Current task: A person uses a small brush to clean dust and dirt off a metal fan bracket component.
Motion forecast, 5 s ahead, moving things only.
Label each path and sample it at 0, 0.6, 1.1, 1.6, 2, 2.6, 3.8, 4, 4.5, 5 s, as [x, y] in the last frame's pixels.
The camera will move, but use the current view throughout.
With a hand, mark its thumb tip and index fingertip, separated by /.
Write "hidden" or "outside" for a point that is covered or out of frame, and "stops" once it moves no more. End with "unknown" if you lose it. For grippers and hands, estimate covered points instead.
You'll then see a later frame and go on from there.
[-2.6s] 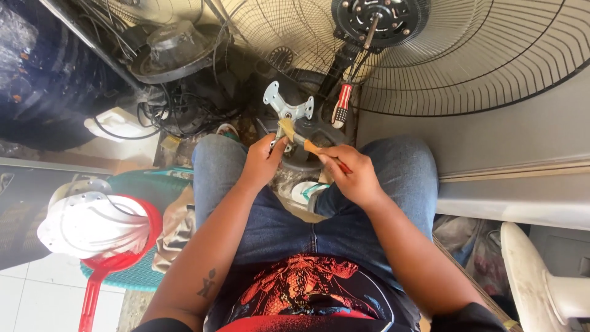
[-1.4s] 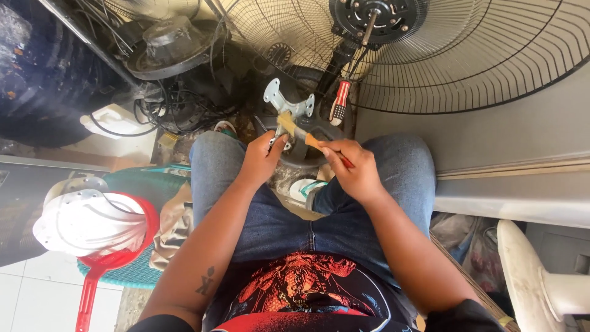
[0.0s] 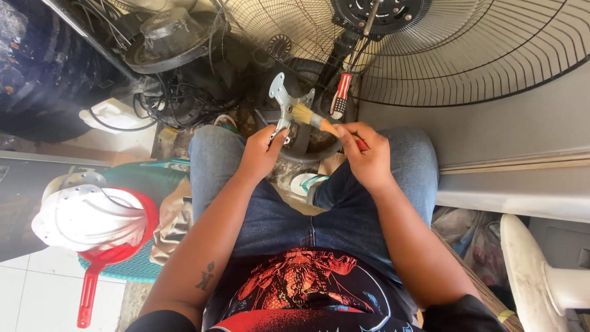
right hand: [341, 129]/[338, 132] [337, 132]/[336, 133] [333, 135]/[333, 135] [343, 132]/[339, 133] [328, 138]/[328, 138] [340, 131]/[339, 130] [341, 130]/[343, 128] [334, 138]/[335, 136] stops

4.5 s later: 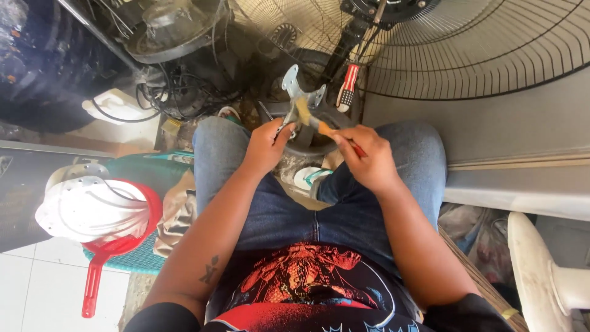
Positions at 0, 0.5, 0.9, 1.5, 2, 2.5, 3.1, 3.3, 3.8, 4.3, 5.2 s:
small paintbrush with orange-red handle: [328, 131] [329, 131] [341, 123] [334, 133] [332, 127] [339, 122] [341, 121] [327, 134] [330, 128] [340, 118] [326, 127]
right hand: [337, 136]/[337, 135] [338, 136]/[337, 134] [352, 125]/[351, 127] [343, 136]/[343, 137] [337, 136]/[339, 132] [342, 131]/[344, 129] [344, 134]/[345, 130] [331, 145]/[331, 142] [332, 142]/[333, 137] [347, 132]/[348, 128] [328, 139]/[332, 134]

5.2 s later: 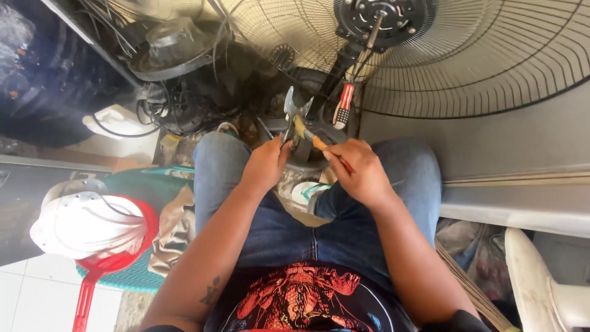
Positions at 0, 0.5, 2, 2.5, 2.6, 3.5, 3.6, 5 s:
silver three-armed metal fan bracket: [294, 114] [291, 122] [288, 123] [293, 126] [295, 127] [291, 128] [296, 130] [294, 119]
small paintbrush with orange-red handle: [321, 145] [325, 150] [341, 130] [346, 128] [320, 145] [335, 136] [349, 129] [309, 145]
left hand: [291, 145]/[283, 152] [296, 154]/[278, 160] [285, 139]/[279, 120] stops
right hand: [324, 156]/[327, 151] [332, 160]/[332, 157] [350, 141]/[352, 139] [352, 141]/[356, 139] [322, 160]/[325, 156] [347, 144]/[345, 145] [358, 138]/[358, 137] [306, 159]/[305, 146]

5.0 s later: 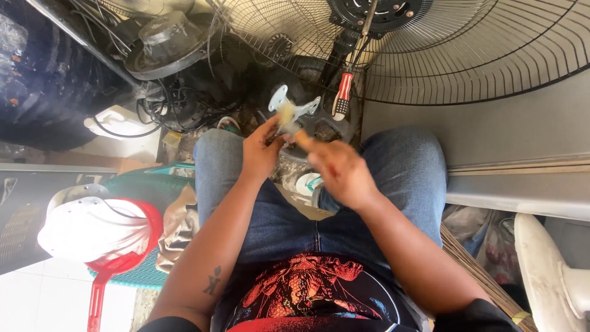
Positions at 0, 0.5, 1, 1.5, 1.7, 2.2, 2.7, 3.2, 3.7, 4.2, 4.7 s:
silver three-armed metal fan bracket: [290, 113] [276, 108] [288, 113] [294, 117] [291, 116] [291, 116] [292, 117] [289, 118] [287, 115] stops
small paintbrush with orange-red handle: [304, 140] [329, 122] [330, 116] [324, 123] [293, 159] [300, 154] [310, 135] [326, 124] [323, 125] [297, 151] [317, 128]
right hand: [302, 155]/[300, 142] [335, 139]/[336, 126] [339, 136]/[340, 124] [334, 138]/[335, 127] [304, 169]/[297, 160] [310, 166]/[310, 153] [322, 151]/[324, 142] [335, 138]/[338, 129] [331, 141]/[334, 131] [306, 165]/[306, 155] [323, 147]/[328, 134]

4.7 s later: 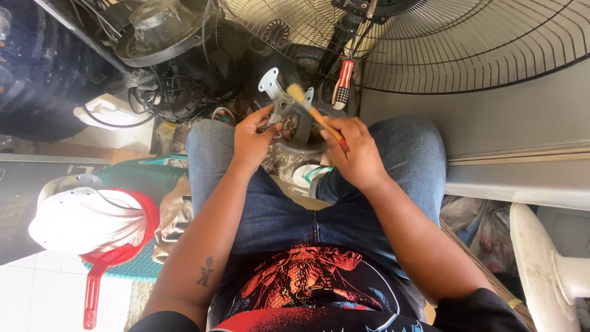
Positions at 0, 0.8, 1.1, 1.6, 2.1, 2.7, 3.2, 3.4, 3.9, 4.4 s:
small paintbrush with orange-red handle: [317, 116] [318, 115] [318, 118] [320, 118] [316, 122] [315, 125] [312, 122] [317, 126] [309, 127] [322, 126]
right hand: [324, 136]/[328, 123] [327, 132]/[328, 120] [327, 129]/[329, 120] [332, 129]/[330, 122] [328, 129]/[324, 123] [323, 133]/[322, 127] [318, 137]/[321, 128] [326, 137]/[327, 127] [318, 139]/[319, 131] [332, 133]/[333, 128]

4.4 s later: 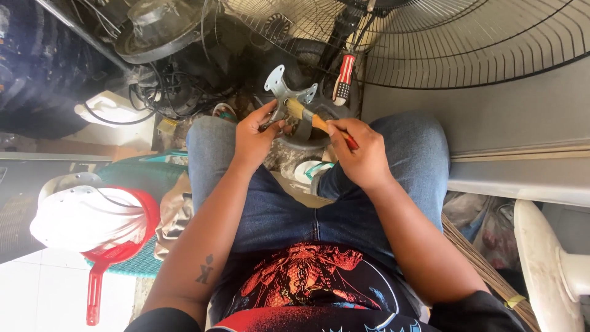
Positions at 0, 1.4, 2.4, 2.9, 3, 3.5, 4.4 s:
small paintbrush with orange-red handle: [322, 124] [309, 127] [308, 130] [320, 119] [311, 125] [322, 122] [316, 127]
right hand: [332, 130]/[333, 125] [318, 141]/[317, 131] [316, 147]/[314, 136] [325, 137]/[324, 125] [320, 140]/[318, 128] [330, 136]/[330, 124] [326, 140]/[326, 131]

